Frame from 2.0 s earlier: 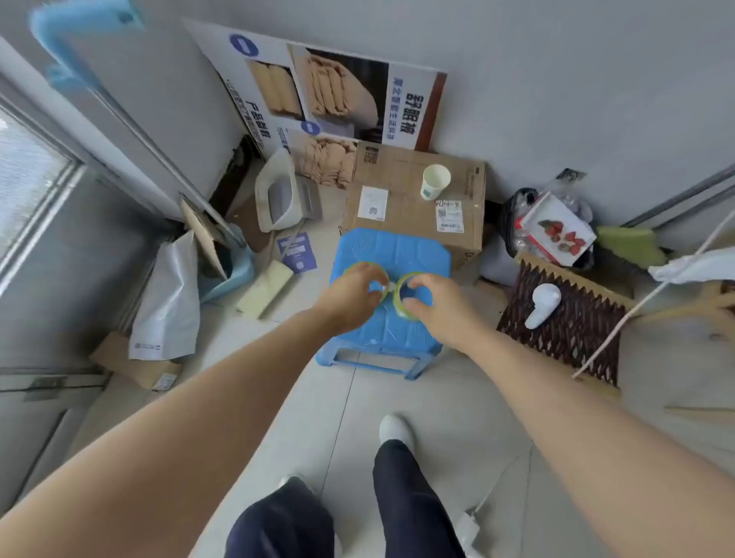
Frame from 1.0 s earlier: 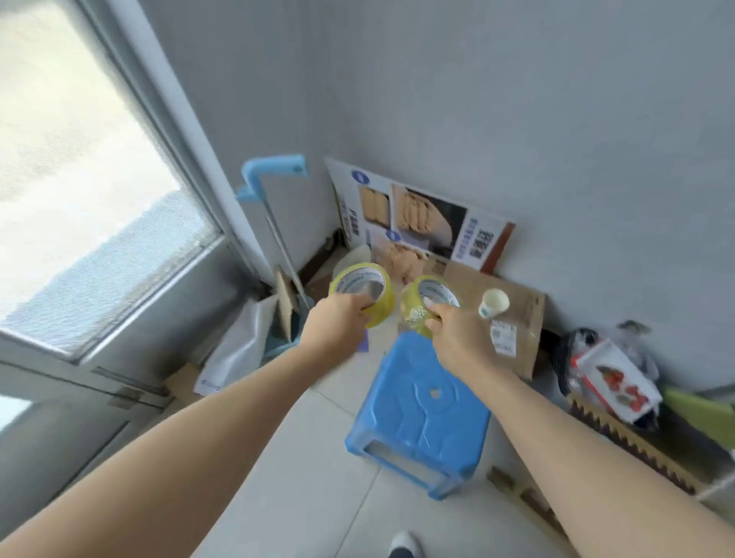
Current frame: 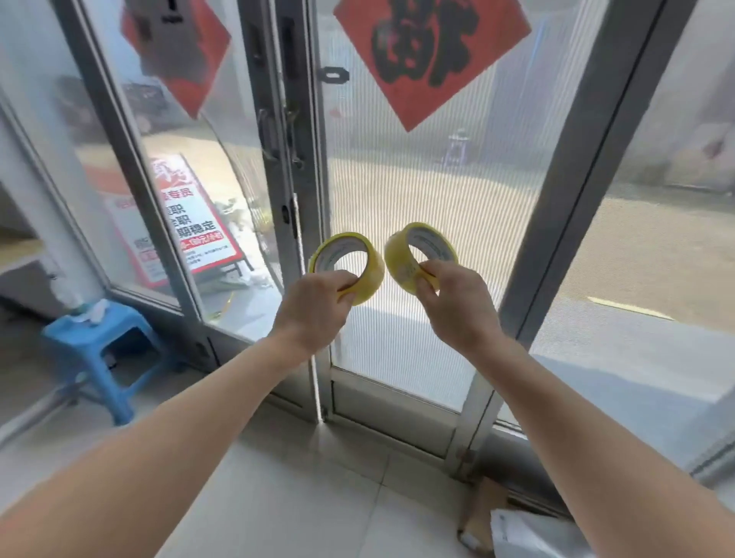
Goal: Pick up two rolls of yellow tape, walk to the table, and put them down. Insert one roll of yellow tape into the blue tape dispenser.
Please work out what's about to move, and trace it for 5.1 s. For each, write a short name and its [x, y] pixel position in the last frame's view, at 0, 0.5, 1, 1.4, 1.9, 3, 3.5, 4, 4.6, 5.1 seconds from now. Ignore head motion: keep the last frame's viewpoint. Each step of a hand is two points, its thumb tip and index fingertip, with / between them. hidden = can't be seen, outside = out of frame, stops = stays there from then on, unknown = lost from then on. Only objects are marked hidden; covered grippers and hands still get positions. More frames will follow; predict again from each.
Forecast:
yellow tape roll: [347, 267] [136, 265] outside outside outside outside outside outside outside outside
yellow tape roll: [420, 258] [205, 236] [86, 226] outside outside outside outside outside outside outside
left hand: [353, 290]/[360, 285] [153, 284]/[157, 279] [18, 281]/[25, 276] outside outside outside outside outside outside outside
right hand: [422, 269]/[420, 275] [213, 248]/[214, 250] [97, 238]/[85, 235] outside outside outside outside outside outside outside

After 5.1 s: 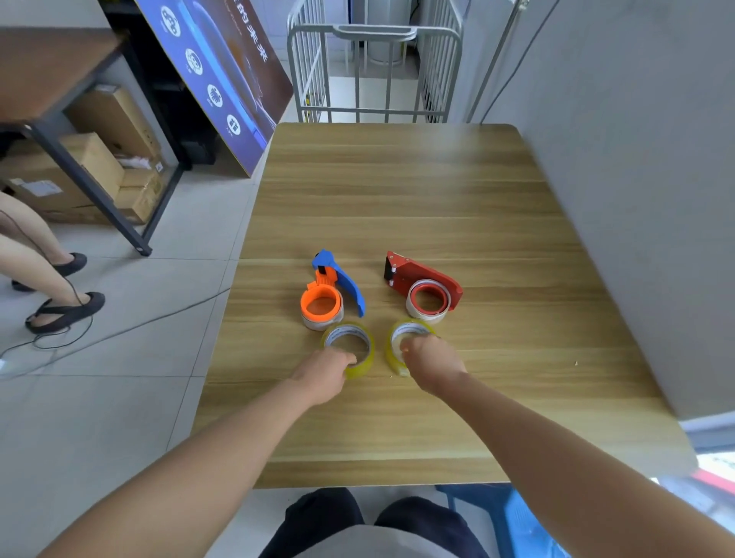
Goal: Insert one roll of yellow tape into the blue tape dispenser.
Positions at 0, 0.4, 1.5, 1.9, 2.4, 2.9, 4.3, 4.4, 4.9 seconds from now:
yellow tape roll: [348, 347] [347, 349] [347, 349] [347, 349] [347, 349] [347, 349] [350, 290] [349, 273] [344, 233]
blue and orange tape dispenser: [331, 289] [331, 289] [370, 190] [384, 206] [410, 232] [407, 277] [421, 246] [425, 237] [420, 214]
empty tape core with green print inside: [323, 315] [323, 315] [334, 198] [345, 209] [313, 260] [307, 312] [292, 317] stops
left hand: [336, 366]/[353, 360] [315, 319]/[320, 323] [334, 230]/[326, 219] [344, 235]/[331, 232] [315, 278]/[305, 290] [290, 332]/[297, 344] [351, 287]/[346, 284] [343, 274]/[345, 274] [333, 244]/[345, 230]
right hand: [421, 354]/[408, 355] [374, 320]/[370, 324] [354, 187]/[355, 194] [363, 208]/[368, 205] [377, 238]/[407, 227] [375, 278]/[398, 263] [392, 249]/[421, 237] [393, 239]/[424, 228] [389, 214]/[423, 207]

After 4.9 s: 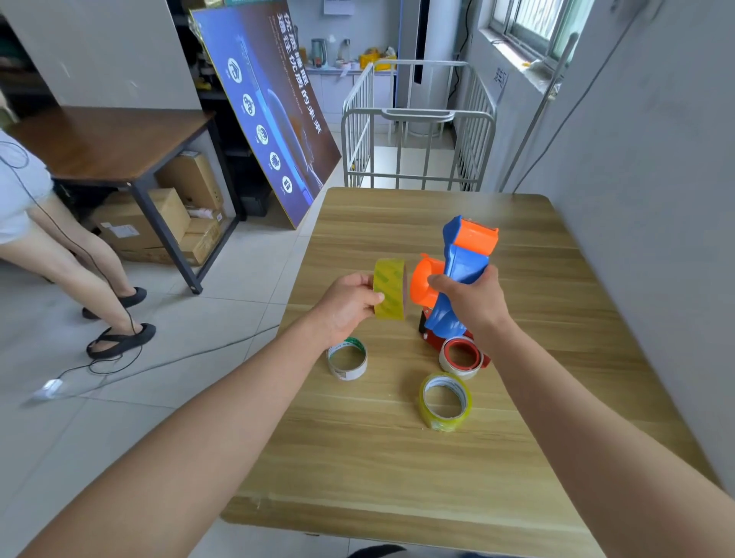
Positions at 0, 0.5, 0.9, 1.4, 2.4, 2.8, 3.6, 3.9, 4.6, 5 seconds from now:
yellow tape roll: [389, 289] [385, 294] [384, 286] [382, 287] [385, 292] [393, 303] [391, 298] [390, 288] [390, 292] [390, 281]
blue and orange tape dispenser: [456, 275] [452, 279] [448, 278] [439, 279] [451, 283] [443, 279] [419, 287] [421, 282] [415, 284] [408, 290]
left hand: [380, 298]/[392, 286] [388, 281]/[391, 284] [389, 272]/[396, 277] [388, 267]/[394, 274] [387, 305]/[374, 267] [372, 279]/[385, 259] [381, 281]/[392, 283] [405, 285]/[374, 276] [389, 253]/[395, 282] [394, 273]/[396, 281]
right hand: [430, 276]/[460, 270] [428, 279]/[456, 272] [424, 277]/[452, 270] [418, 280]/[444, 269] [430, 284]/[456, 273] [423, 282]/[447, 269] [397, 295]/[420, 274] [397, 286]/[419, 272] [387, 315]/[378, 294] [387, 335]/[380, 307]

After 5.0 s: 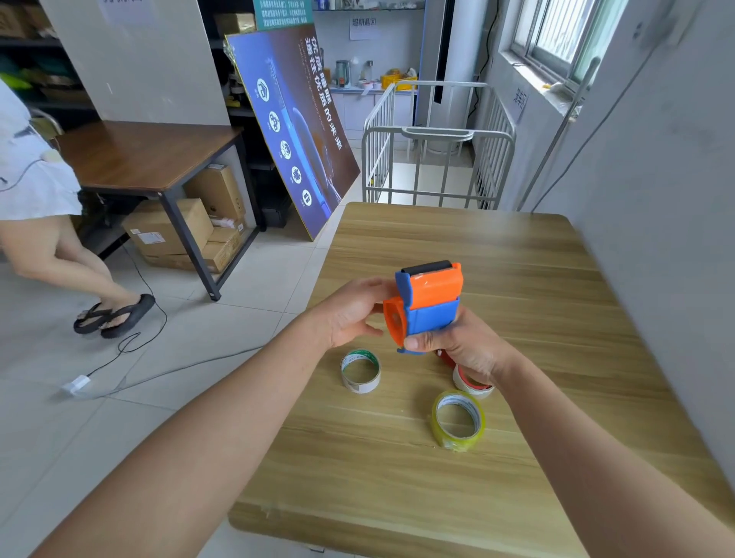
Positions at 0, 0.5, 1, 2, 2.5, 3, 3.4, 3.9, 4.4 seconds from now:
yellow tape roll: [407, 297] [407, 285] [401, 282] [393, 285] [391, 291] [391, 300] [392, 304] hidden hidden
blue and orange tape dispenser: [425, 306] [418, 315] [400, 313] [397, 319] [395, 324] [395, 327] [397, 331] stops
left hand: [412, 290]/[414, 297] [403, 298]/[411, 276] [390, 298]/[395, 274] [396, 300]/[404, 265] [394, 299]/[397, 271] [397, 287]/[397, 279] [402, 288]/[409, 276] [403, 302]/[404, 284] [401, 310]/[400, 289]
right hand: [404, 350]/[397, 322] [405, 360]/[393, 325] [404, 351]/[392, 316] [406, 359]/[390, 329] [406, 362]/[392, 336] [406, 365]/[394, 340] [410, 370]/[397, 343] stops

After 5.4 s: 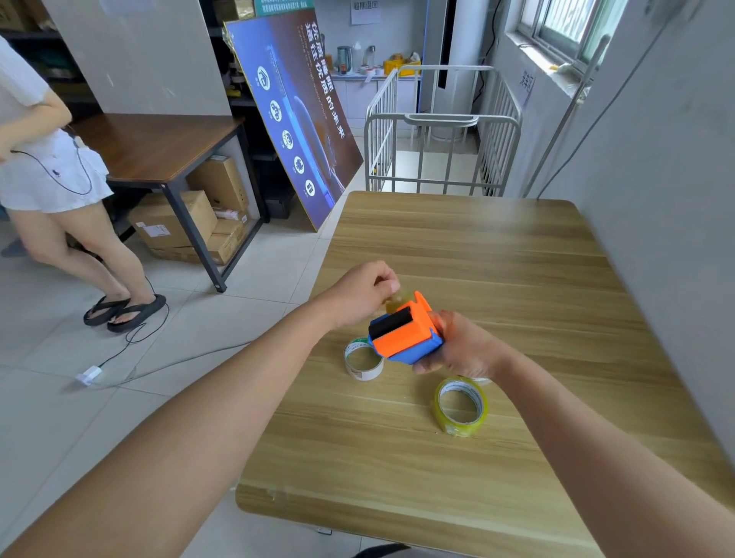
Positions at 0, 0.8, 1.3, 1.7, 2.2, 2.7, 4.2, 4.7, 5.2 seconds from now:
yellow tape roll: [396, 305] [394, 337] [392, 361] [409, 377] [438, 403] [455, 416] hidden [391, 391] [395, 380]
blue and orange tape dispenser: [407, 330] [408, 334] [413, 343] [417, 341] [438, 367] [452, 379] [386, 396] [366, 388] [368, 372]
left hand: [396, 283]/[398, 289] [397, 292]/[398, 296] [384, 290]/[397, 287] [375, 294]/[387, 285] [374, 289]/[370, 274] [359, 265]/[353, 251] [361, 425]/[361, 418] [322, 416]/[323, 412] [333, 414]/[330, 404]
right hand: [420, 374]/[410, 348] [421, 375]/[415, 352] [409, 377]/[401, 379] [427, 357]/[405, 363] [437, 384]/[445, 412] [440, 395]/[454, 416] [384, 418]/[395, 407] [364, 406]/[370, 401] [360, 401]/[369, 392]

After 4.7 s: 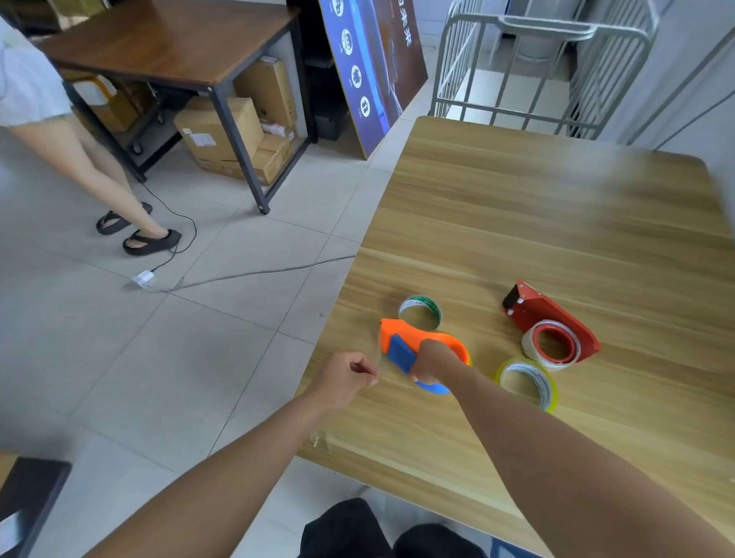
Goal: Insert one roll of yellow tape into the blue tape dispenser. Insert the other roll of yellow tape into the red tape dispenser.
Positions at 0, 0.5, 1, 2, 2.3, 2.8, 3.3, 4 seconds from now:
blue and orange tape dispenser: [421, 354] [427, 338] [424, 340] [438, 350] stops
red tape dispenser: [550, 324] [550, 324] [550, 324] [550, 324] [550, 324] [550, 324] [556, 323] [661, 300]
empty white tape core: [551, 345] [551, 345] [551, 345] [551, 345] [551, 345] [551, 345] [557, 340] [624, 309]
left hand: [374, 380]/[377, 378] [383, 375]/[383, 366] [382, 378]/[384, 373] [433, 356]/[443, 358] [509, 380]/[515, 385] [547, 372]/[556, 373] [578, 356]/[569, 366] [617, 323]/[618, 317]
right hand: [418, 374]/[422, 367] [413, 366]/[424, 359] [412, 361]/[428, 354] [510, 333]/[515, 355] [577, 351]/[570, 357] [623, 379]/[609, 379] [646, 352]/[627, 358] [664, 294]/[651, 306]

